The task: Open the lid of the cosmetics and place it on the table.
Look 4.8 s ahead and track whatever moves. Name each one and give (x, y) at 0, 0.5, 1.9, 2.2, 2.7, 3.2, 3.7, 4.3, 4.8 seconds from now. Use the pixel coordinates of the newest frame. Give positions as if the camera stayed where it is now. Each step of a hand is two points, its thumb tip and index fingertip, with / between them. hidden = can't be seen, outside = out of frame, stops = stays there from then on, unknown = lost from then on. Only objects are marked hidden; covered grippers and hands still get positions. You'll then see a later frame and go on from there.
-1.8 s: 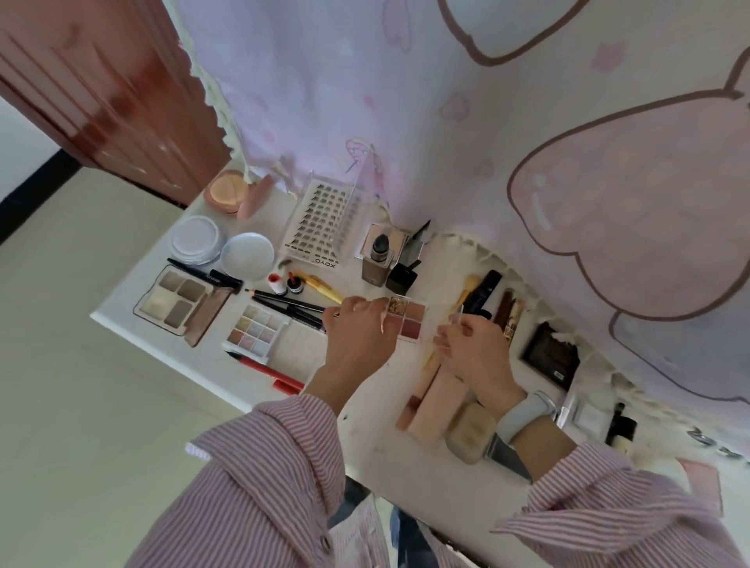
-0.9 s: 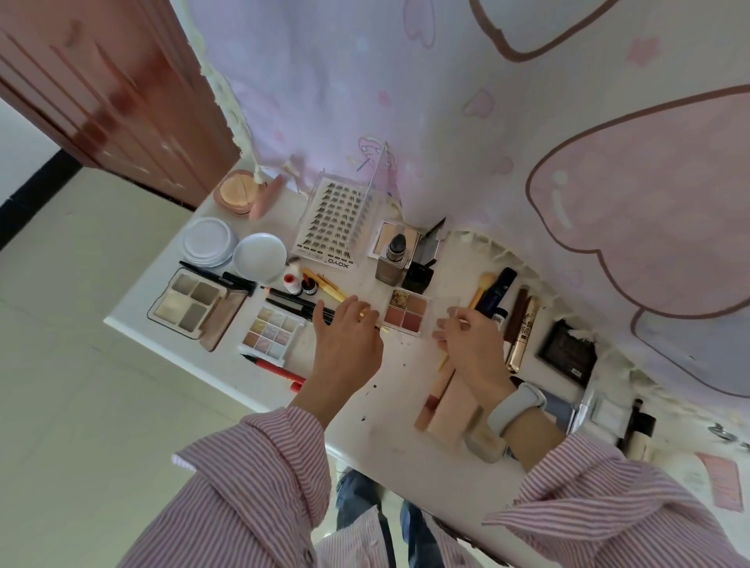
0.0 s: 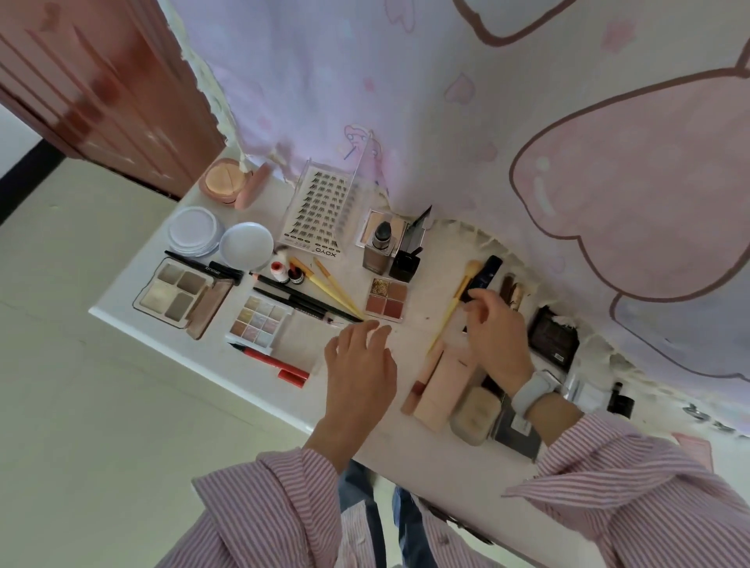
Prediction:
purple bottle with white nozzle: (475, 287) (479, 283) (405, 435) (368, 393) (363, 336) (372, 326) stops
navy blue cap: (491, 266) (496, 263) (451, 411) (443, 356) (396, 335) stops
yellow fluffy powder brush: (451, 308) (451, 308) (451, 308) (451, 308) (451, 308) (451, 308) (451, 308) (464, 307) (419, 357)
left hand: (383, 357)/(387, 334) (391, 380)/(395, 351) (421, 435)/(409, 412) (380, 386)/(372, 372) (371, 340)/(360, 319) (374, 334)/(360, 309) (371, 382)/(352, 364) (370, 381)/(351, 365) (347, 396)/(337, 373)
right hand: (474, 299)/(467, 286) (473, 287)/(480, 269) (447, 388)/(441, 389) (444, 359)/(431, 346) (396, 334)/(396, 321) (392, 329)/(393, 314) (472, 315)/(456, 293) (515, 310)/(494, 298) (435, 349)/(431, 345)

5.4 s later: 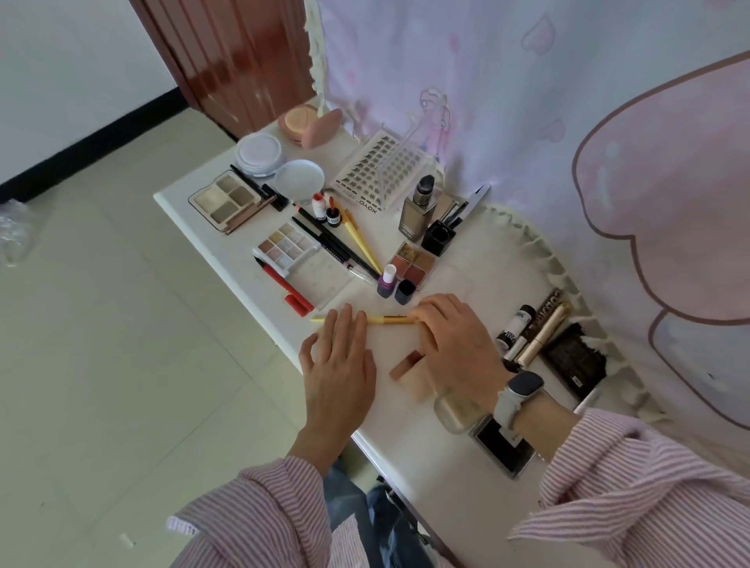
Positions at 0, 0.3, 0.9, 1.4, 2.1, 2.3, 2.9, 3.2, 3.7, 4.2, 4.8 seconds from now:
slim pink lip gloss tube: (415, 357) (415, 357) (454, 342) (432, 347) (427, 357) (428, 361) (427, 343) (422, 353) (456, 330) (409, 327) (387, 323)
pink lip gloss cap with wand: (400, 370) (400, 370) (413, 365) (395, 354) (384, 362) (393, 366) (386, 358) (378, 359) (336, 350) (342, 328) (361, 325)
left hand: (366, 347)/(358, 317) (370, 354)/(369, 344) (416, 360)/(408, 363) (392, 349)/(386, 353) (406, 370)/(394, 343) (407, 360)/(393, 361) (392, 356)/(387, 352) (383, 351)/(384, 355) (333, 352)/(343, 333) (344, 331)/(349, 319) (364, 331)/(363, 319)
right hand: (422, 320)/(413, 317) (429, 362)/(421, 353) (460, 384)/(444, 373) (443, 345)/(433, 330) (435, 351)/(426, 351) (436, 354)/(427, 355) (441, 324)/(434, 328) (427, 337)/(416, 342) (462, 326)/(452, 325) (400, 333)/(402, 332) (383, 324)/(386, 324)

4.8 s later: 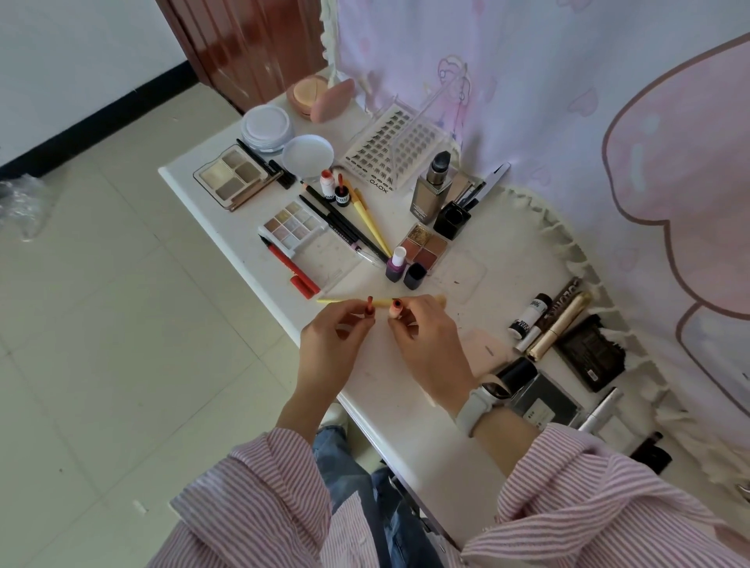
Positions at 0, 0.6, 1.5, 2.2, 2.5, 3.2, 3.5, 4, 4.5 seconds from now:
flat peach sunscreen bottle: (471, 356) (471, 356) (474, 377) (496, 363) (478, 460) (413, 508) (383, 457) (371, 399) (384, 381)
peach oval cap with orange interior: (491, 348) (498, 369) (510, 409) (536, 361) (516, 444) (469, 467) (524, 386) (447, 326) (417, 336)
left hand: (371, 316)/(371, 304) (364, 343)/(356, 322) (467, 407)/(442, 343) (436, 393)/(445, 347) (482, 474)/(488, 418) (454, 499)/(430, 458) (400, 412)/(395, 411) (377, 352)/(367, 355) (373, 356)/(352, 351)
right hand: (392, 310)/(394, 309) (427, 348)/(424, 333) (529, 325)/(522, 319) (517, 358)/(527, 366) (503, 434)/(511, 470) (450, 457)/(440, 424) (514, 381)/(492, 350) (446, 331)/(443, 304) (412, 346)/(420, 329)

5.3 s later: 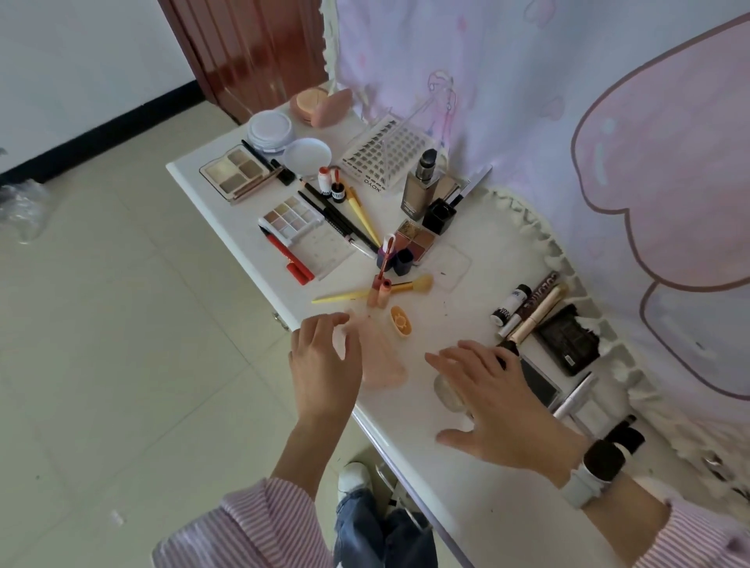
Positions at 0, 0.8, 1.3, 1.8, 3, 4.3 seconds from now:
rounded beige foundation bottle: (450, 392) (527, 340) (487, 356) hidden (583, 114) (469, 309)
black foundation cap with wand: (507, 351) (494, 379) (548, 318) hidden hidden (510, 263)
left hand: (352, 328)/(347, 314) (485, 389)/(470, 349) (478, 365)/(473, 324) unknown
right hand: (436, 435)/(428, 358) (522, 318)/(496, 325) (500, 294)/(503, 300) unknown

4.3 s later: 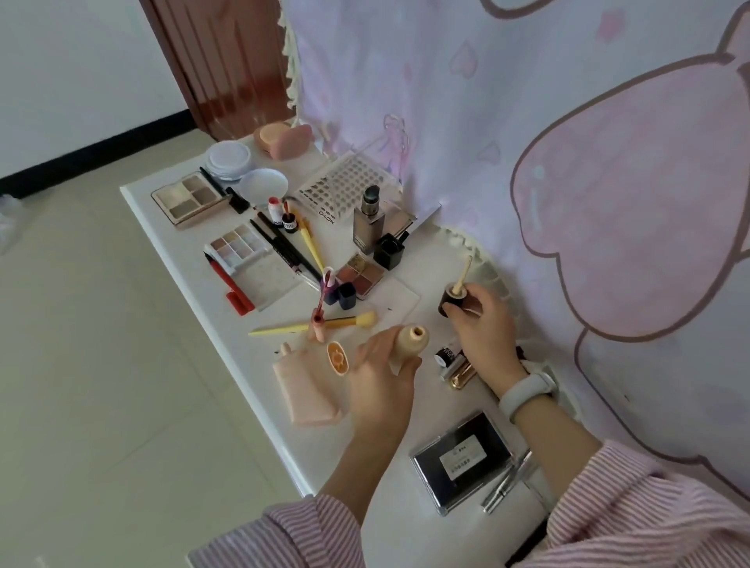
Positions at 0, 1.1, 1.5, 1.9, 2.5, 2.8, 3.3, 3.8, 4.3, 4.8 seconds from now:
rounded beige foundation bottle: (407, 348) (426, 311) (428, 305) stops
black foundation cap with wand: (454, 301) (451, 285) stops
white lip tint bottle: (464, 340) (464, 340) (464, 340) (468, 340) (473, 339) (468, 371) (423, 416) (418, 408) (415, 418) (428, 409)
black lip tint cap with applicator: (444, 357) (444, 357) (444, 357) (445, 358) (446, 359) (446, 360) (393, 421) (389, 413) (379, 413) (393, 405)
left hand: (418, 354)/(405, 323) (429, 324)/(415, 298) (422, 344)/(413, 312) (410, 403)/(405, 369) (410, 406)/(410, 375) (416, 400)/(413, 366) (396, 413)/(390, 407) (392, 417)/(390, 395) (382, 401)/(370, 406) (415, 418)/(399, 377)
right hand: (443, 301)/(448, 288) (444, 296)/(447, 283) (470, 334)/(461, 323) (442, 362)/(443, 345) (464, 394)/(465, 379) (465, 372)/(458, 367) (418, 405)/(416, 387) (427, 388)/(406, 381) (429, 382)/(406, 406) (439, 377)/(415, 399)

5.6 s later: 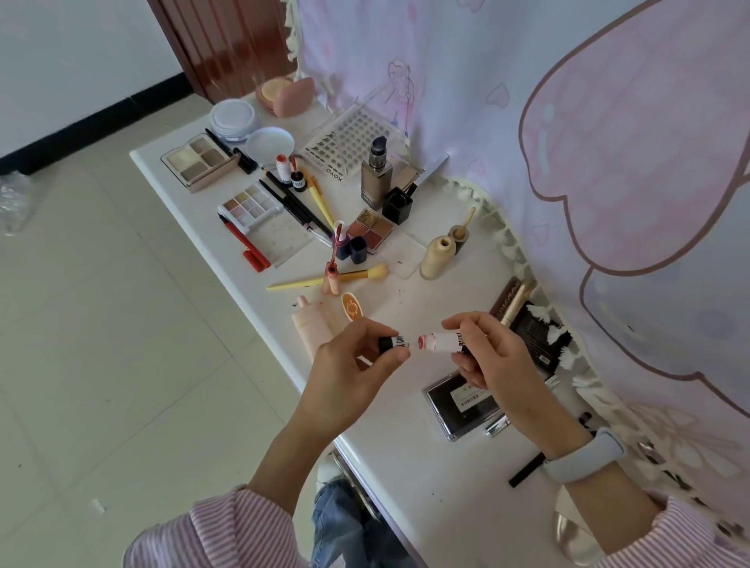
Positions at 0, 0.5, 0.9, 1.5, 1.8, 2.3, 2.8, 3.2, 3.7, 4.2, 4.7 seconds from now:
white lip tint bottle: (442, 342) (463, 311) (445, 295) (432, 293) stops
black lip tint cap with applicator: (391, 343) (372, 320) (408, 302) (403, 296) (407, 301) stops
brown lip gloss with silver cap: (503, 301) (503, 301) (503, 301) (503, 301) (503, 301) (498, 303) (510, 370) (475, 410) (435, 404) (418, 399) (423, 387)
left hand: (407, 347)/(401, 337) (369, 323)/(383, 316) (414, 304)/(405, 295) (402, 295)/(395, 286) (404, 321)/(397, 295) (397, 359)/(400, 339) (438, 374)/(437, 346) (472, 416)/(458, 412) (439, 406)/(408, 426) (420, 396)/(399, 414) (420, 393)/(407, 399)
right hand: (457, 323)/(437, 327) (455, 326)/(442, 309) (433, 301)/(439, 289) (424, 299)/(430, 290) (463, 323)/(466, 306) (467, 328)/(478, 319) (529, 360)/(533, 364) (502, 371)/(489, 395) (460, 369)/(448, 390) (442, 374)/(432, 370) (448, 350)/(440, 358)

